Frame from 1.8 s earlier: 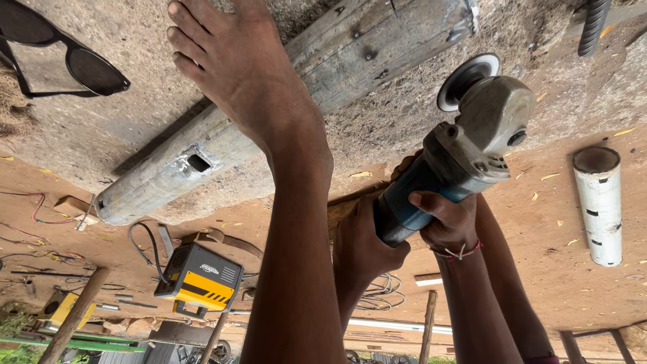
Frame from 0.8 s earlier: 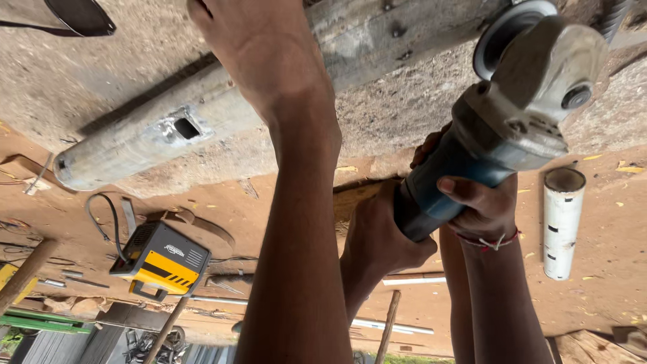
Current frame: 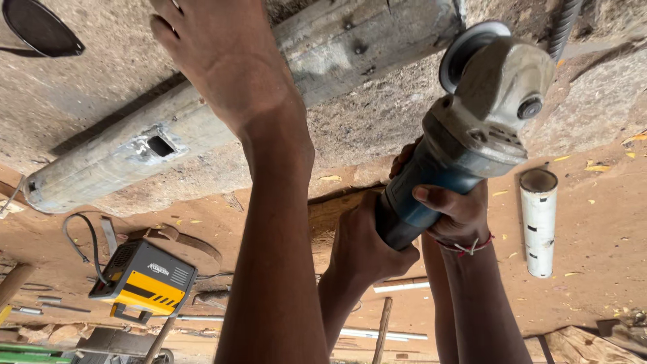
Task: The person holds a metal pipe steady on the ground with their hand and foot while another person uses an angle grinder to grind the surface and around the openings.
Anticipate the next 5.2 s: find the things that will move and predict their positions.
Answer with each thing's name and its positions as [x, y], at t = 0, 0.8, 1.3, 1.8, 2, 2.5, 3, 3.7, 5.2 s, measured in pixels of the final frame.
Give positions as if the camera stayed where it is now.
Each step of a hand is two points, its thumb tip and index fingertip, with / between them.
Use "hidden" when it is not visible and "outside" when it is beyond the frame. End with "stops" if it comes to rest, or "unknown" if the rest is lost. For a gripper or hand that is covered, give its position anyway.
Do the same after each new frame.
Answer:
blue and grey angle grinder: [468, 145] [457, 159] [492, 126] [475, 144] [474, 139] [471, 138] [458, 140] [443, 102] [477, 134]
left hand: [234, 42]/[212, 5] [405, 256]/[381, 224] [420, 242]/[395, 203] [429, 251]/[401, 212] [435, 251]/[406, 214] [436, 260]/[406, 218] [443, 267]/[408, 223] [486, 299]/[419, 243] [482, 296]/[446, 244]
right hand: [420, 200]/[420, 147] [414, 205]/[410, 158] [439, 184]/[433, 138] [426, 200]/[425, 153] [425, 196]/[427, 144] [422, 202]/[423, 140] [413, 201]/[411, 133] [435, 136]/[425, 105] [449, 185]/[438, 144]

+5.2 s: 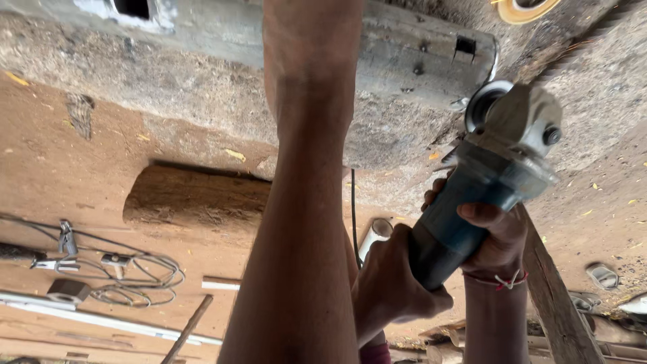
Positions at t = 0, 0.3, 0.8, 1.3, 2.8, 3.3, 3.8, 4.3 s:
blue and grey angle grinder: [490, 180] [485, 183] [479, 172] [487, 169] [479, 174] [511, 138] [496, 163] [503, 160]
left hand: [442, 297]/[411, 253] [440, 300]/[409, 258] [435, 299]/[403, 256] [439, 306]/[407, 264] [450, 285]/[412, 243] [465, 291]/[419, 249] [475, 297]/[416, 246] [465, 300]/[418, 259]
right hand: [464, 208]/[457, 175] [458, 212]/[451, 176] [449, 208]/[441, 169] [458, 199]/[451, 158] [459, 195]/[447, 153] [493, 177]/[464, 140] [494, 175]/[463, 139] [496, 182]/[464, 148]

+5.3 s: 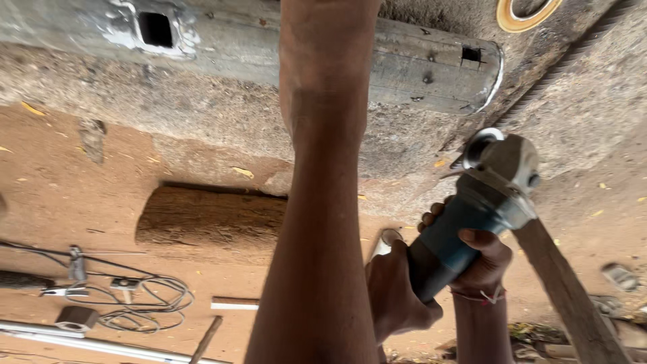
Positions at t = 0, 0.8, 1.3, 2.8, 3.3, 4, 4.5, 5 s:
blue and grey angle grinder: [480, 210] [499, 178] [493, 174] [424, 243] [425, 260] [391, 245] [393, 246] [396, 240]
grey metal pipe with square holes: [271, 49] [271, 49] [271, 49] [264, 85] [345, 52] [262, 39] [265, 53] [262, 75]
left hand: [443, 298]/[400, 249] [466, 302]/[425, 267] [461, 301]/[415, 266] [259, 132]/[233, 89] [377, 109]/outside [302, 57]/[331, 13] [309, 63]/[322, 32] [325, 122]/[339, 53]
right hand: [463, 223]/[447, 189] [480, 200]/[457, 163] [480, 201]/[454, 168] [401, 269]/[414, 224] [399, 281]/[409, 241] [368, 268]/[376, 226] [375, 267]/[380, 230] [376, 259]/[383, 224]

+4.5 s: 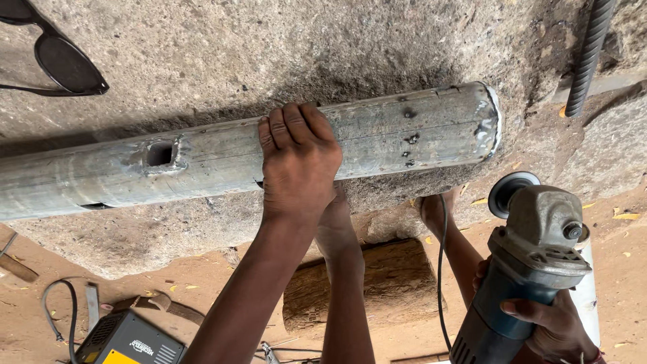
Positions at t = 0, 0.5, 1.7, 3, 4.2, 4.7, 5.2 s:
blue and grey angle grinder: [529, 268] [529, 259] [546, 254] [559, 171] [535, 183] [530, 179] [552, 182]
grey metal pipe with square holes: [261, 155] [260, 179] [248, 132] stops
left hand: [307, 133]/[297, 105] [348, 180]/[316, 116] outside/[225, 9] [286, 62]/[263, 34] [287, 68]/[268, 27] [276, 45]/[256, 20] [277, 58]/[254, 25]
right hand: [512, 306]/[501, 249] [508, 294]/[500, 241] [522, 296]/[521, 234] [539, 227]/[508, 180] [511, 242]/[487, 185] [511, 240]/[481, 180] [551, 225]/[504, 181]

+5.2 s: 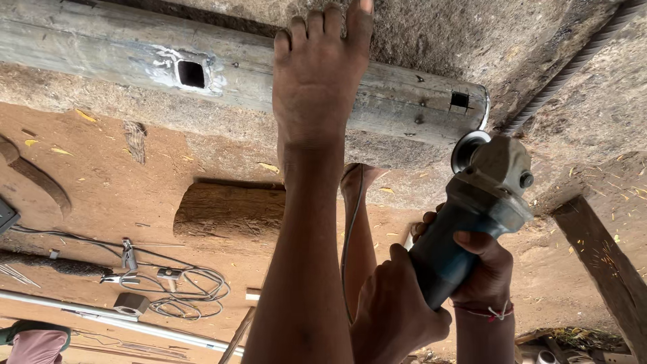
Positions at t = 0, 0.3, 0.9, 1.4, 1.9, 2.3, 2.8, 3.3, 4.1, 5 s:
blue and grey angle grinder: [477, 214] [490, 201] [492, 202] [468, 210] [445, 219] [455, 224] [462, 212] [472, 198] [473, 204] [459, 223]
left hand: [343, 34]/outside [344, 33]/[341, 7] [370, 107]/[363, 80] [420, 283]/[395, 245] [389, 284]/[375, 245] [395, 286]/[381, 247] [403, 284]/[387, 243] [407, 281]/[386, 218] [409, 292]/[385, 248] [411, 296]/[386, 253]
right hand: [460, 238]/[442, 204] [474, 225]/[457, 192] [469, 227]/[457, 191] [440, 245]/[435, 202] [417, 247]/[418, 211] [423, 252]/[428, 209] [430, 239]/[439, 197] [436, 230]/[440, 192] [437, 235]/[441, 201] [432, 248]/[434, 203]

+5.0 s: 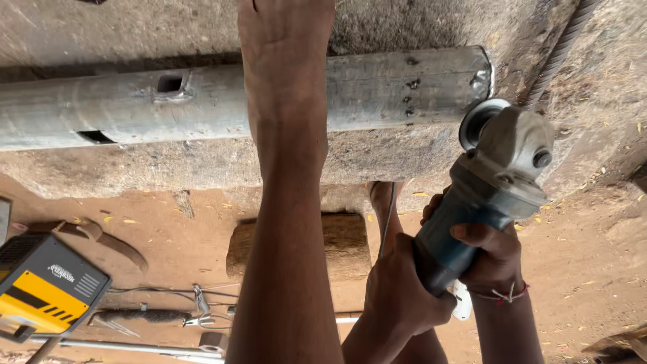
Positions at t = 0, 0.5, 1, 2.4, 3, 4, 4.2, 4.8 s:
blue and grey angle grinder: [488, 194] [492, 178] [491, 189] [516, 164] [503, 155] [537, 188] [530, 175] [511, 166]
left hand: [448, 289]/[412, 244] [443, 286]/[409, 245] [455, 301]/[416, 257] [514, 318]/[445, 261] [520, 322]/[443, 240] [544, 346]/[462, 268] [536, 334]/[454, 259] [529, 327]/[446, 257]
right hand: [458, 229]/[453, 176] [457, 221]/[450, 178] [458, 223]/[453, 178] [515, 191]/[477, 159] [510, 178]/[459, 150] [548, 213]/[492, 177] [539, 203]/[484, 172] [521, 196]/[473, 175]

